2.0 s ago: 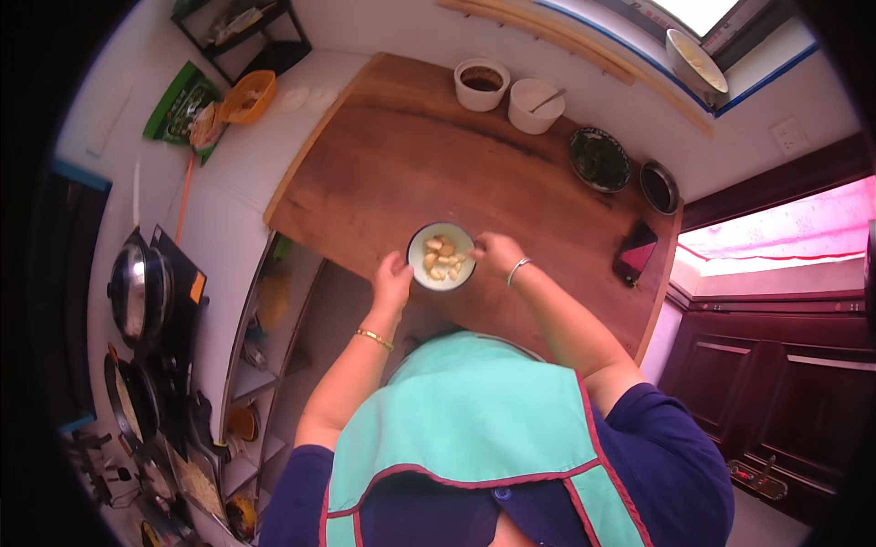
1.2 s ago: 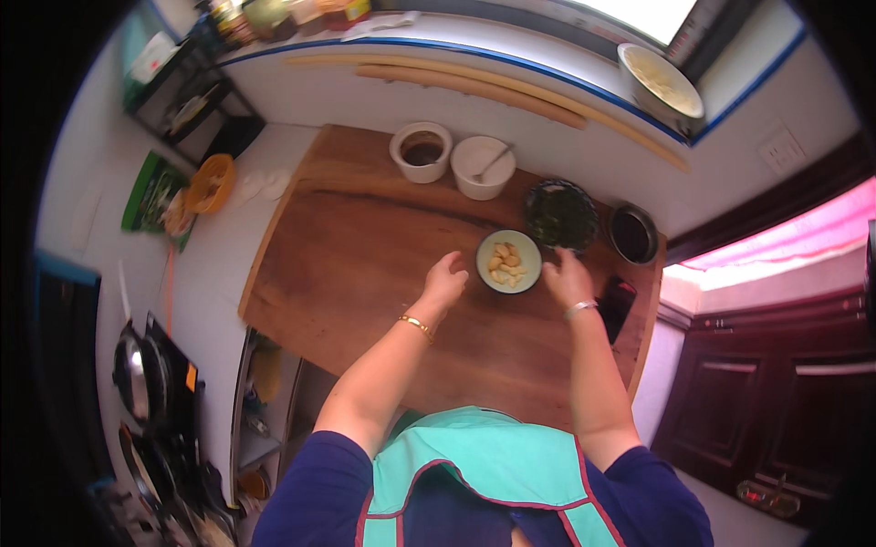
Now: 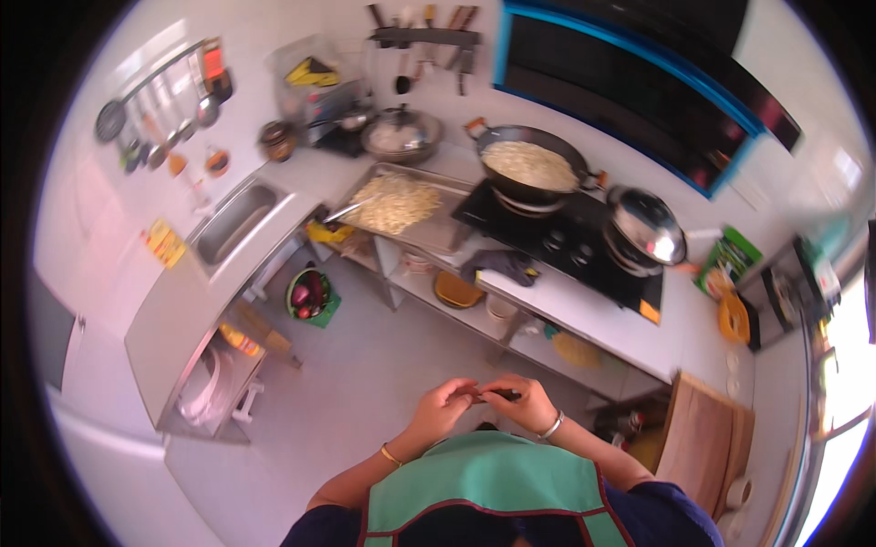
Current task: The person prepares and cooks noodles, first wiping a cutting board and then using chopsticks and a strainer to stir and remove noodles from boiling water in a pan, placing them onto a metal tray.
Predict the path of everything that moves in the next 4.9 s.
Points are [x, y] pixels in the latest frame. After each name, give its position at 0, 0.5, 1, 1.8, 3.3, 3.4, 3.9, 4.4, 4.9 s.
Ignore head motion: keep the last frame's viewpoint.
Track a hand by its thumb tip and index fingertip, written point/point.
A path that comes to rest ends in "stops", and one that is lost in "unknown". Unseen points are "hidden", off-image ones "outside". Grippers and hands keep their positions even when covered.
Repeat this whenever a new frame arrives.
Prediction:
pair of dark chopsticks: [487, 394] [440, 287] [472, 245] [453, 210] [462, 214] [462, 213] [501, 183] [531, 149] [556, 179]
left hand: [468, 398]/[476, 386] [418, 302]/[423, 293] [455, 242]/[463, 239] [446, 206]/[455, 207] [452, 212]/[460, 212] [453, 212]/[462, 211] [453, 208]/[461, 207] [488, 163]/[495, 160] [489, 172]/[496, 170]
right hand: [488, 398]/[486, 392] [442, 284]/[441, 280] [474, 246]/[475, 243] [453, 212]/[454, 207] [464, 215]/[466, 213] [465, 215]/[467, 213] [501, 181]/[500, 180] [540, 148]/[539, 150] [564, 174]/[561, 183]

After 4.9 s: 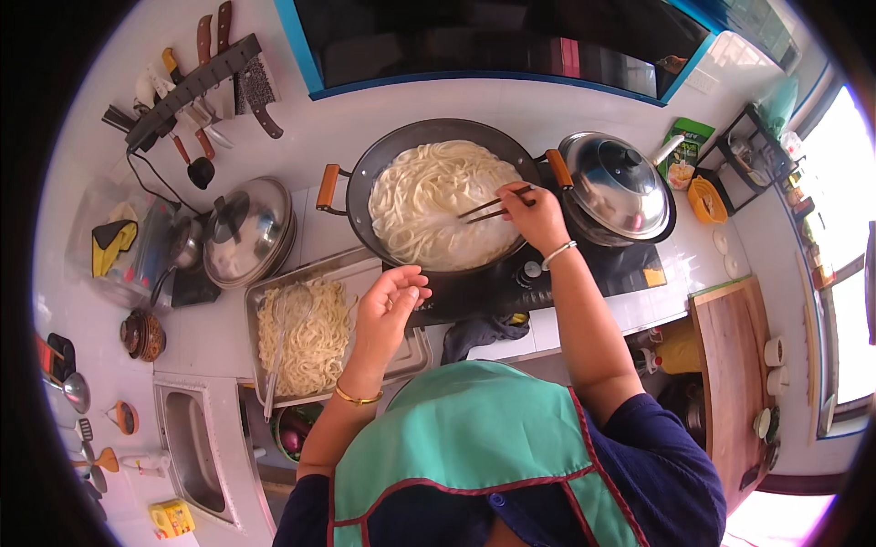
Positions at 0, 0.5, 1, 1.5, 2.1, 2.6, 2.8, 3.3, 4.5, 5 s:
pair of dark chopsticks: [495, 206] [556, 151] [469, 184] [513, 209] [504, 182] [482, 188] [428, 213] [494, 210] [403, 308] [408, 305]
right hand: [505, 196]/[504, 206] [553, 142]/[546, 143] [470, 187]/[468, 184] [529, 203]/[524, 207] [516, 167]/[508, 167] [476, 185]/[478, 182] [421, 214]/[426, 209] [511, 225]/[503, 215] [430, 381]/[424, 374] [426, 383]/[423, 376]

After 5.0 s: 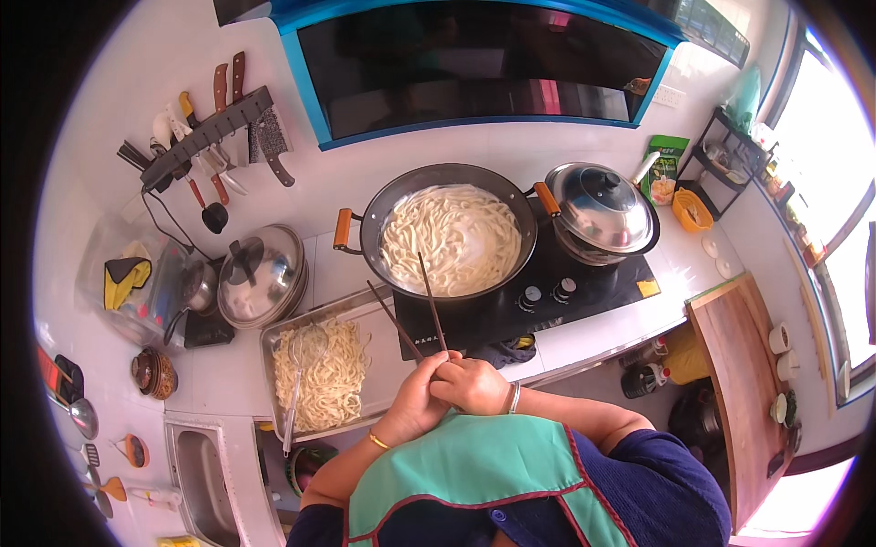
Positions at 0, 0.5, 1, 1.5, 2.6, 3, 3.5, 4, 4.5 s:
pair of dark chopsticks: [424, 328] [429, 331] [432, 330] [430, 329] [432, 331] [426, 335] [428, 321] [436, 332] [407, 337]

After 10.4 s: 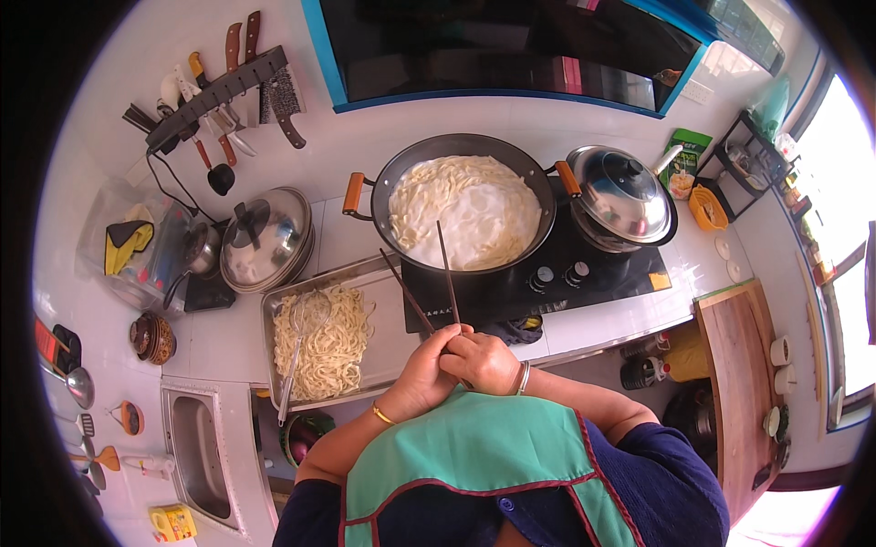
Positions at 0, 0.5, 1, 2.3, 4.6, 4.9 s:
pair of dark chopsticks: [437, 302] [470, 221] [502, 172] [508, 136] [492, 196] [553, 192]
left hand: [451, 327]/[466, 333] [436, 263]/[453, 265] [383, 192]/[390, 189] [373, 242]/[378, 236] [371, 273]/[375, 265] [400, 260]/[405, 254]
right hand: [455, 373]/[450, 367] [480, 274]/[469, 250] [515, 159]/[508, 161] [521, 123]/[519, 127] [496, 182]/[489, 187] [568, 164]/[561, 171]

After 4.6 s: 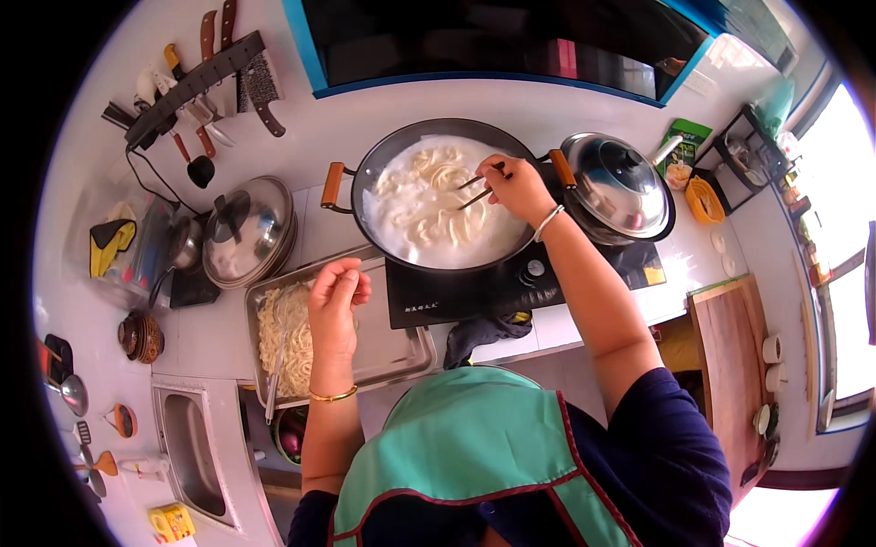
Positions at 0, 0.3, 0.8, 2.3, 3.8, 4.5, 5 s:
pair of dark chopsticks: [482, 186] [548, 184] [483, 214] [521, 260] [543, 292] [612, 318] [618, 393]
left hand: [351, 272]/[356, 263] [382, 258]/[388, 251] [381, 259]/[387, 251] [539, 288]/[546, 294] [550, 339]/[547, 349] [591, 364]/[587, 368] [574, 423]/[568, 427]
right hand: [486, 172]/[479, 176] [565, 155]/[557, 161] [483, 219]/[481, 212] [543, 340]/[534, 323] [541, 322]/[527, 321] [593, 342]/[581, 335] [586, 406]/[581, 395]

